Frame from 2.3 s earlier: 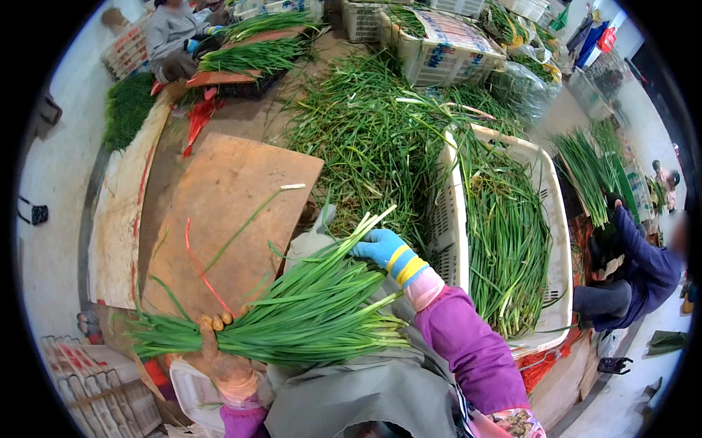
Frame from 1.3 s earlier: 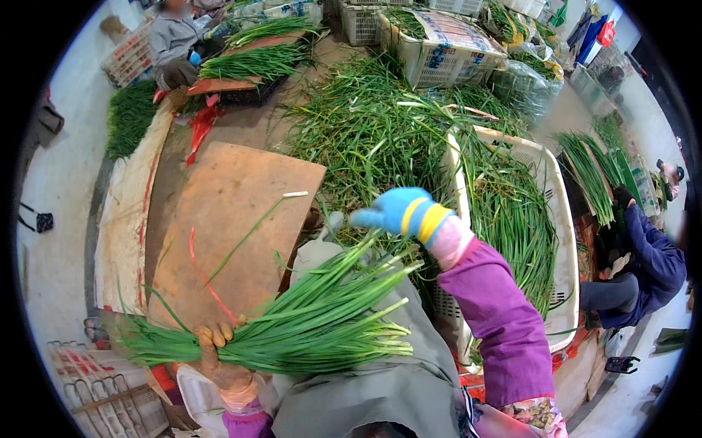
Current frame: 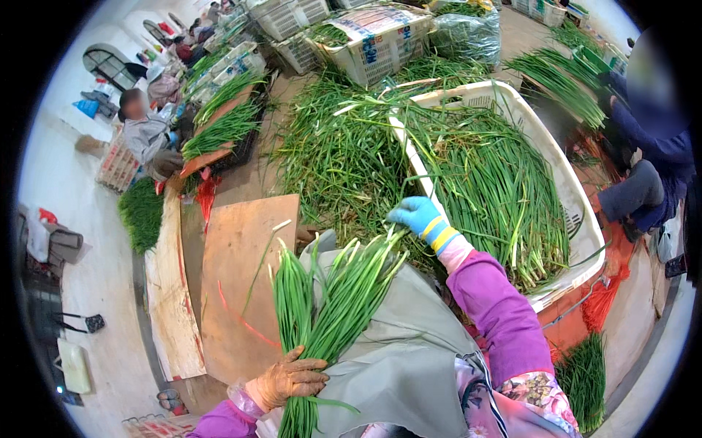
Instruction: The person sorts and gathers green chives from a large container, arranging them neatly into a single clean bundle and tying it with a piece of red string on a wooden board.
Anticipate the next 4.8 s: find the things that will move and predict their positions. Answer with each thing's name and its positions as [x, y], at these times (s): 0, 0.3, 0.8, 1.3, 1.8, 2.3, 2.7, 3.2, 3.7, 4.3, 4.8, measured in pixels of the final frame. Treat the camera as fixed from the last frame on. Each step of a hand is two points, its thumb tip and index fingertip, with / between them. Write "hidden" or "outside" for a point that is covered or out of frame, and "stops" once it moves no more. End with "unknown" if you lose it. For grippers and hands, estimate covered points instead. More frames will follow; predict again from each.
bunch of green chives: [321, 323] [318, 321] [305, 257] [327, 308] [326, 307] [332, 307] [335, 304] [329, 301] [336, 304] [331, 308] [335, 304]
left hand: [314, 390]/[322, 388] [313, 383]/[321, 383] [304, 315]/[315, 320] [306, 378]/[315, 381] [315, 381]/[324, 379] [317, 382]/[335, 372] [318, 384]/[338, 380] [313, 380]/[333, 382] [314, 387]/[341, 383] [323, 378]/[340, 374] [318, 376]/[335, 370]
right hand: [391, 212]/[394, 213] [455, 146]/[450, 147] [432, 188]/[422, 188] [442, 218]/[435, 217] [378, 277]/[389, 269] [462, 116]/[461, 119] [398, 200]/[395, 202] [380, 257]/[383, 257] [416, 217]/[420, 213] [388, 288]/[394, 271] [392, 280]/[396, 270]

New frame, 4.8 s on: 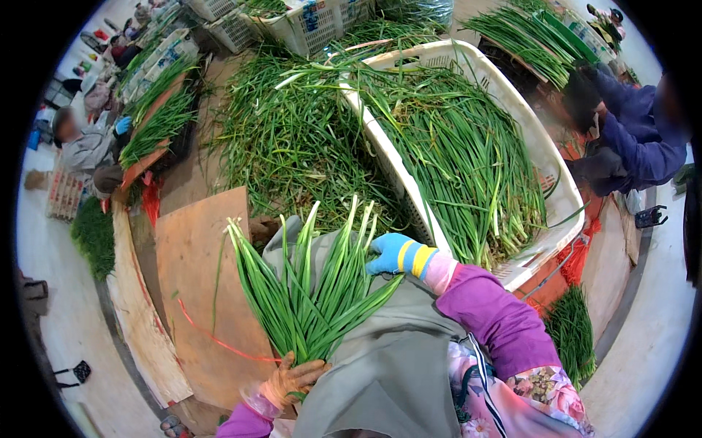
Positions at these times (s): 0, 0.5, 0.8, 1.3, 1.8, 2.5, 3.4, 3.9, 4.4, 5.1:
bunch of green chives: [309, 304] [304, 303] [303, 302] [306, 303] [302, 304] [309, 302] [337, 288] [342, 292] stops
left hand: [310, 383]/[326, 374] [308, 387]/[325, 375] [312, 396]/[328, 378] [312, 388]/[326, 374] [316, 394]/[338, 382] [333, 394]/[355, 376] [348, 391]/[369, 373] [345, 395]/[372, 380] [349, 389]/[372, 371] [342, 382]/[368, 365]
right hand: [368, 268]/[369, 255] [393, 162]/[405, 151] [362, 257]/[377, 251] [357, 235]/[363, 220] [316, 235]/[326, 238] [257, 231]/[264, 190] [307, 193]/[307, 185] [309, 222]/[312, 209] [318, 225]/[299, 231] [309, 238]/[295, 227]

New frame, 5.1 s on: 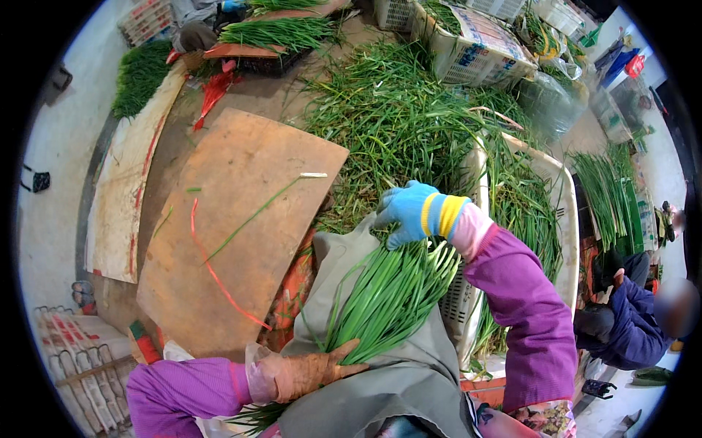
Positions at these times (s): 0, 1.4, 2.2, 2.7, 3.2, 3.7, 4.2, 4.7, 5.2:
bunch of green chives: [384, 304] [377, 298] [382, 310] [384, 300] [377, 298] [364, 301] [357, 304] [364, 314] [360, 308]
left hand: [332, 384]/[362, 380] [326, 394]/[356, 390] [333, 391]/[360, 385] [333, 396]/[363, 384] [331, 391]/[359, 388] [320, 377]/[348, 371] [318, 376]/[347, 370] [319, 381]/[349, 373] [324, 374]/[351, 369]
right hand: [392, 244]/[381, 225] [426, 157]/[429, 154] [401, 231]/[400, 229] [354, 343]/[360, 336] [455, 150]/[450, 144] [386, 227]/[384, 208] [366, 248]/[382, 234] [388, 298]/[387, 286] [377, 250]/[382, 240]

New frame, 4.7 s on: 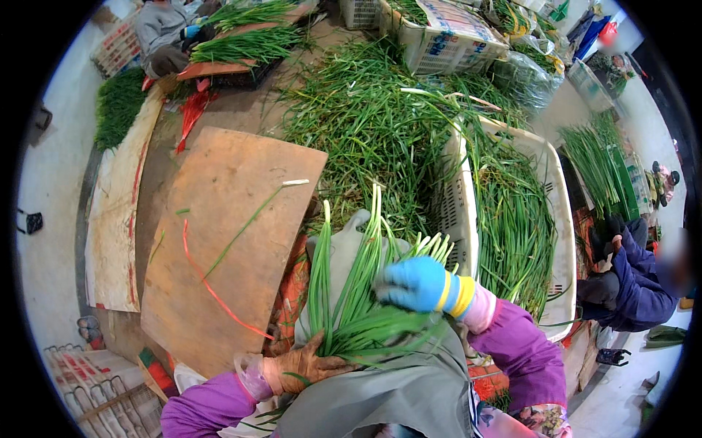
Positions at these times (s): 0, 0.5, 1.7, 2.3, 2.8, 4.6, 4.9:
bunch of green chives: [362, 312] [357, 306] [356, 292] [351, 296] [353, 296] [300, 70] [292, 83]
left hand: [327, 383]/[355, 372] [331, 377]/[357, 368] [328, 377]/[343, 374] [310, 366]/[316, 376] [320, 368]/[332, 374] unknown
right hand: [383, 293]/[380, 281] [368, 247]/[371, 236] [454, 186]/[456, 166] [391, 252]/[398, 230] [413, 233]/[415, 199] [430, 209]/[422, 184] [426, 218]/[421, 191]

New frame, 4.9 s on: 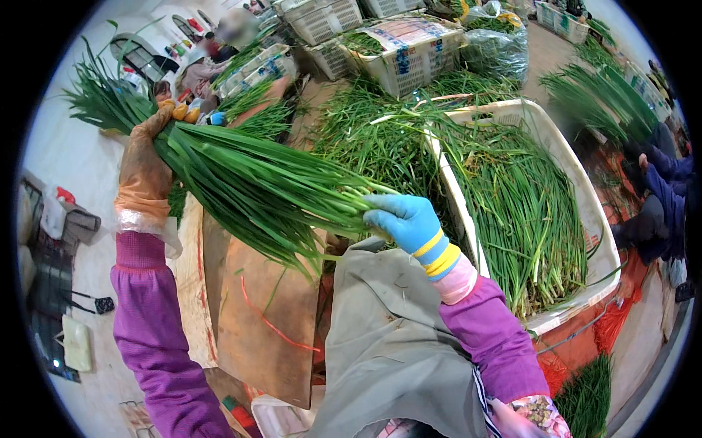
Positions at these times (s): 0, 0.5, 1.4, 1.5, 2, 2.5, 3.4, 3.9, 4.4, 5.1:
bunch of green chives: [241, 177] [203, 183] [277, 265] [264, 267] [288, 274] [290, 278] [295, 277] [294, 279] [295, 278] [284, 277]
left hand: [167, 108]/[176, 103] [149, 121]/[161, 111] [262, 327]/[297, 308] [247, 338]/[289, 317] [282, 314]/[319, 293] [314, 311]/[336, 294] [329, 312]/[348, 295] [324, 317]/[343, 302] [332, 319]/[348, 301] [326, 313]/[333, 295]
right hand: [370, 219]/[363, 201] [383, 234]/[388, 167] [252, 220]/[248, 226] [238, 223]/[235, 230] [273, 250]/[287, 237] [343, 295]/[341, 273] [329, 288]/[337, 281] [346, 308]/[341, 306] [326, 272]/[327, 273] [324, 330]/[308, 292]

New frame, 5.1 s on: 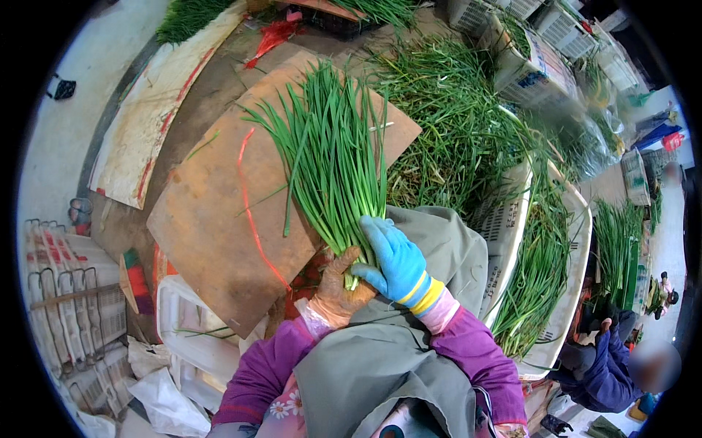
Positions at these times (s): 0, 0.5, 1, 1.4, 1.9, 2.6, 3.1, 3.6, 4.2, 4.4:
bunch of green chives: [335, 178] [340, 178] [337, 178] [335, 177] [339, 175] [336, 143] [339, 164] [458, 213] [386, 124] [344, 163]
left hand: [359, 255]/[371, 236] [361, 254]/[381, 241] [364, 257]/[380, 249] [373, 263]/[383, 262] [380, 266]/[389, 260] [364, 230]/[379, 224] [371, 257]/[388, 255] [439, 277]/[451, 289] [393, 246]/[393, 218] [368, 245]/[381, 221]
right hand: [354, 279]/[365, 223] [381, 261]/[391, 216] [371, 237]/[373, 216] [377, 221]/[376, 182] [461, 96]/[451, 90] [484, 125]/[449, 128] [377, 224]/[357, 229] [490, 228]/[431, 199] [367, 178]/[383, 155] [402, 187]/[401, 180]

